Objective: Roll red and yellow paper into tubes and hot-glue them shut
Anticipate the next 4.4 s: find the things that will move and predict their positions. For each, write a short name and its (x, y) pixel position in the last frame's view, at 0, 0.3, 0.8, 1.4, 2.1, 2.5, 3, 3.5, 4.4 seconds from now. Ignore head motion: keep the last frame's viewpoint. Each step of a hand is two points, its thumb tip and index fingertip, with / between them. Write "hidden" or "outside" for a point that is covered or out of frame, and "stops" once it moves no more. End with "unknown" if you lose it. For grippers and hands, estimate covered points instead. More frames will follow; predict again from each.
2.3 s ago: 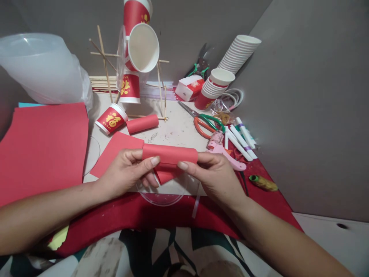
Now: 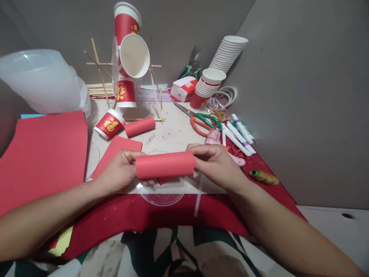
red paper tube: (165, 165) (163, 164) (161, 162) (159, 165) (162, 171) (173, 159) (174, 159) (148, 158) (148, 161)
left hand: (157, 171)/(157, 175) (158, 167)/(156, 176) (156, 164)/(159, 172) (156, 168)/(160, 181) (163, 176)/(163, 181) (152, 155)/(151, 166) (155, 165)/(161, 171) (156, 163)/(158, 173) (160, 162)/(161, 175)
right hand: (182, 160)/(188, 170) (179, 167)/(182, 173) (181, 166)/(195, 177) (182, 164)/(187, 174) (181, 179)/(180, 184) (192, 167)/(194, 168) (189, 169)/(194, 171) (205, 136)/(200, 150) (188, 152)/(195, 164)

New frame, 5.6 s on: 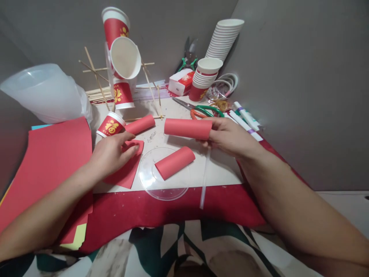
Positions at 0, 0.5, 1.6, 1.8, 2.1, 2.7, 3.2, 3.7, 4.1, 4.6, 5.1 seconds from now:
red paper tube: (187, 129) (172, 131) (188, 149) (188, 149) (188, 149) (188, 149) (182, 131) (172, 132) stops
small red paper sheet: (125, 168) (123, 166) (122, 166) (122, 166) (124, 168) (117, 169) (123, 149) (150, 177) (156, 159) (164, 165) (167, 168)
left hand: (139, 146)/(136, 142) (132, 150)/(127, 141) (132, 151)/(128, 144) (133, 151)/(127, 143) (132, 152)/(124, 147) (122, 141)/(124, 143) (99, 124)/(99, 116) (138, 138)/(134, 137) (145, 147)/(148, 143) (148, 167)/(165, 153) (152, 175)/(167, 154)
right hand: (196, 136)/(193, 133) (187, 126)/(182, 119) (211, 111)/(218, 131) (203, 119)/(212, 119) (203, 118)/(199, 115) (193, 128)/(191, 120) (183, 142)/(184, 112) (175, 181)/(164, 185) (179, 173)/(174, 172) (177, 155)/(190, 168) (180, 160)/(195, 168)

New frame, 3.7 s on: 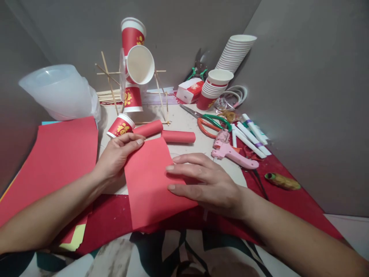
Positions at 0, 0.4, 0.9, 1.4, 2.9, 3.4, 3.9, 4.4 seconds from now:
small red paper sheet: (156, 182) (163, 165) (171, 171) (174, 175) (187, 147) (177, 155) (177, 153) (175, 156)
left hand: (147, 141)/(142, 141) (153, 151)/(156, 147) (155, 172)/(174, 159) (158, 181)/(177, 161) (148, 158)/(152, 146) (161, 160)/(168, 161) (159, 159)/(167, 160) (162, 157)/(165, 167)
right hand: (182, 188)/(170, 192) (187, 181)/(181, 179) (185, 162)/(197, 177) (188, 167)/(202, 178) (204, 145)/(203, 154) (194, 151)/(200, 168) (194, 152)/(201, 169) (190, 160)/(183, 161)

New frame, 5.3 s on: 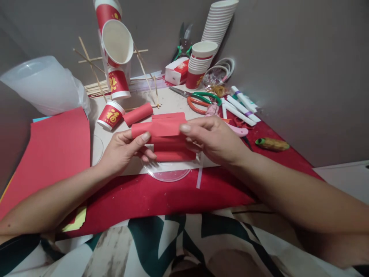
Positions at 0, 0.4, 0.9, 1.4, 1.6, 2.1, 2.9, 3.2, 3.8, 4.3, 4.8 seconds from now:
small red paper sheet: (159, 131) (157, 125) (143, 115) (142, 116) (142, 114) (141, 117) stops
left hand: (151, 135)/(155, 138) (147, 128)/(152, 130) (139, 120)/(142, 119) (139, 121)/(142, 121) (138, 121)/(141, 122) (139, 122)/(141, 125) (139, 122)/(141, 124) (139, 123)/(142, 126) (136, 122)/(139, 123) stops
right hand: (176, 129)/(198, 146) (173, 129)/(186, 138) (191, 116)/(201, 131) (186, 121)/(197, 135) (184, 122)/(194, 136) (184, 122)/(192, 135) (182, 121)/(194, 134) (184, 121)/(194, 135) (183, 118)/(192, 131) (184, 117)/(193, 130) (187, 114)/(198, 127)

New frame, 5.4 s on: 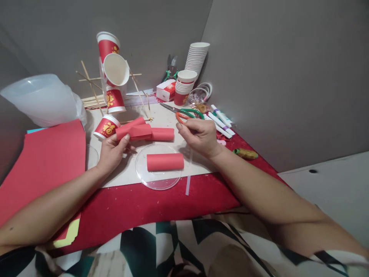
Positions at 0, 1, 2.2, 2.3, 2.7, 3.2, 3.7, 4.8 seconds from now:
red paper tube: (161, 135) (160, 136) (161, 126) stops
small red paper sheet: (134, 133) (131, 130) (135, 131) (135, 132) (144, 140) (149, 138) (149, 139) (147, 141)
left hand: (132, 135)/(133, 134) (129, 133)/(130, 131) (130, 134)/(133, 135) (131, 135)/(135, 136) (137, 140)/(141, 145) (138, 143)/(142, 145) (139, 143)/(146, 142) (142, 141)/(144, 148)
right hand: (179, 126)/(188, 138) (165, 143)/(159, 128) (148, 135)/(151, 135) (147, 137)/(151, 137) (151, 142)/(158, 149) (157, 141)/(170, 149) (156, 142)/(163, 148) (163, 133)/(175, 152)

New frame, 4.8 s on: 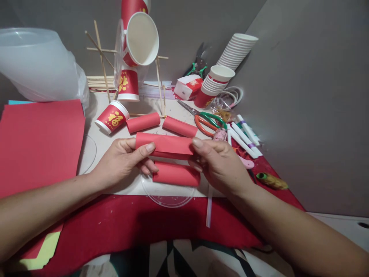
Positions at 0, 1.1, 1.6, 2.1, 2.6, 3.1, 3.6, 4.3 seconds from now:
small red paper sheet: (165, 146) (163, 147) (168, 145) (171, 144) (165, 150) (167, 145) (175, 135) (175, 137)
left hand: (159, 145)/(159, 154) (160, 149)/(160, 160) (156, 142)/(158, 154) (155, 143)/(158, 144) (161, 149)/(162, 160) (158, 145)/(159, 152) (149, 136)/(149, 134) outside
right hand: (192, 141)/(201, 169) (175, 156)/(171, 156) (178, 150)/(184, 160) (179, 148)/(197, 163) (174, 155)/(173, 160) (176, 150)/(179, 160) (185, 137)/(198, 156) (184, 139)/(193, 154)

